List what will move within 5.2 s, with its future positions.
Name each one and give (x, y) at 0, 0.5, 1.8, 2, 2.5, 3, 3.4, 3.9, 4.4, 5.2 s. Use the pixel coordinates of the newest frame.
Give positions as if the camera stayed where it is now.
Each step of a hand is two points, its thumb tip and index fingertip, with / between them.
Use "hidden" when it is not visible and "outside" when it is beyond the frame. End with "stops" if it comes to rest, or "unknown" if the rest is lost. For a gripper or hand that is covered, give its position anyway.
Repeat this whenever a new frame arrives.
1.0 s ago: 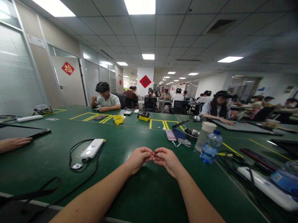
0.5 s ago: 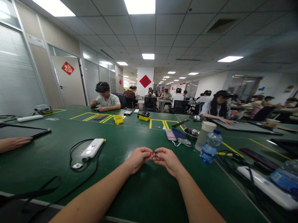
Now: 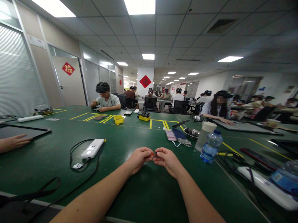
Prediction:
left hand: (152, 153)/(153, 153) (153, 158)/(153, 152) (151, 154)/(151, 153) (152, 155)/(152, 155) (149, 149)/(152, 155) (154, 157)/(154, 153) (152, 155)/(154, 153) (151, 154)/(151, 151) (152, 154)/(151, 151) (156, 160)/(156, 152)
right hand: (157, 154)/(156, 152) (156, 160)/(154, 153) (154, 158)/(153, 155) (156, 154)/(154, 155) (161, 148)/(155, 155) (156, 159)/(156, 153) (155, 157)/(155, 152) (157, 153)/(158, 151) stops

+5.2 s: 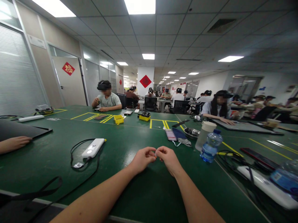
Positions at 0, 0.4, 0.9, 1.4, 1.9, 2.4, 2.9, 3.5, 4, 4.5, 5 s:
small shiny metal part: (156, 154) (148, 149) hidden hidden hidden (160, 166) (159, 160) (157, 152) stops
left hand: (156, 159)/(156, 152) (148, 150)/(149, 146) (153, 160)/(152, 159) (115, 140)/(115, 141) (154, 159)/(157, 156) (153, 165)/(159, 157) (155, 159)/(156, 161) (155, 154)/(155, 152) (151, 149)/(153, 151) (154, 151)/(154, 150) (154, 153)/(154, 151)
right hand: (157, 152)/(157, 153) (162, 146)/(158, 148) (161, 147)/(157, 150) (161, 147)/(157, 151) (159, 152)/(158, 155) (162, 162)/(159, 160) (160, 164)/(159, 162) (159, 152)/(159, 149) (161, 150)/(159, 149) (159, 151)/(159, 149) (159, 152)/(158, 150)

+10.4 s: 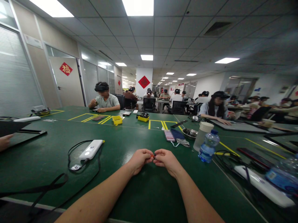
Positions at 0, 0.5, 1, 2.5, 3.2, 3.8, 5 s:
right hand: (156, 158)/(156, 154) (157, 154)/(155, 151) (155, 157)/(155, 154) (160, 149)/(157, 151) (157, 154)/(156, 151) (156, 157)/(156, 152) (156, 154)/(155, 152)

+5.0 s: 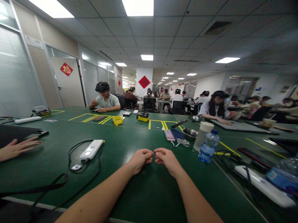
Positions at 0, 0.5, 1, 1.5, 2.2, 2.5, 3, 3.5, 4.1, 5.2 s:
small shiny metal part: hidden (155, 159) (154, 157) (154, 153) (155, 158) (155, 157) (154, 156) (154, 152) stops
left hand: (153, 155)/(153, 155) (149, 149)/(152, 154) (154, 158)/(154, 153) (153, 154)/(154, 148) (154, 155)/(153, 156) (151, 150)/(152, 153) (154, 158)/(154, 154) (152, 154)/(153, 151) stops
right hand: (156, 154)/(155, 152) (162, 147)/(155, 154) (155, 157)/(153, 153) (156, 154)/(155, 150) (156, 152)/(154, 155) (161, 147)/(154, 153) (155, 157)/(154, 152) (157, 153)/(155, 147) (156, 154)/(156, 150) (157, 152)/(157, 148)

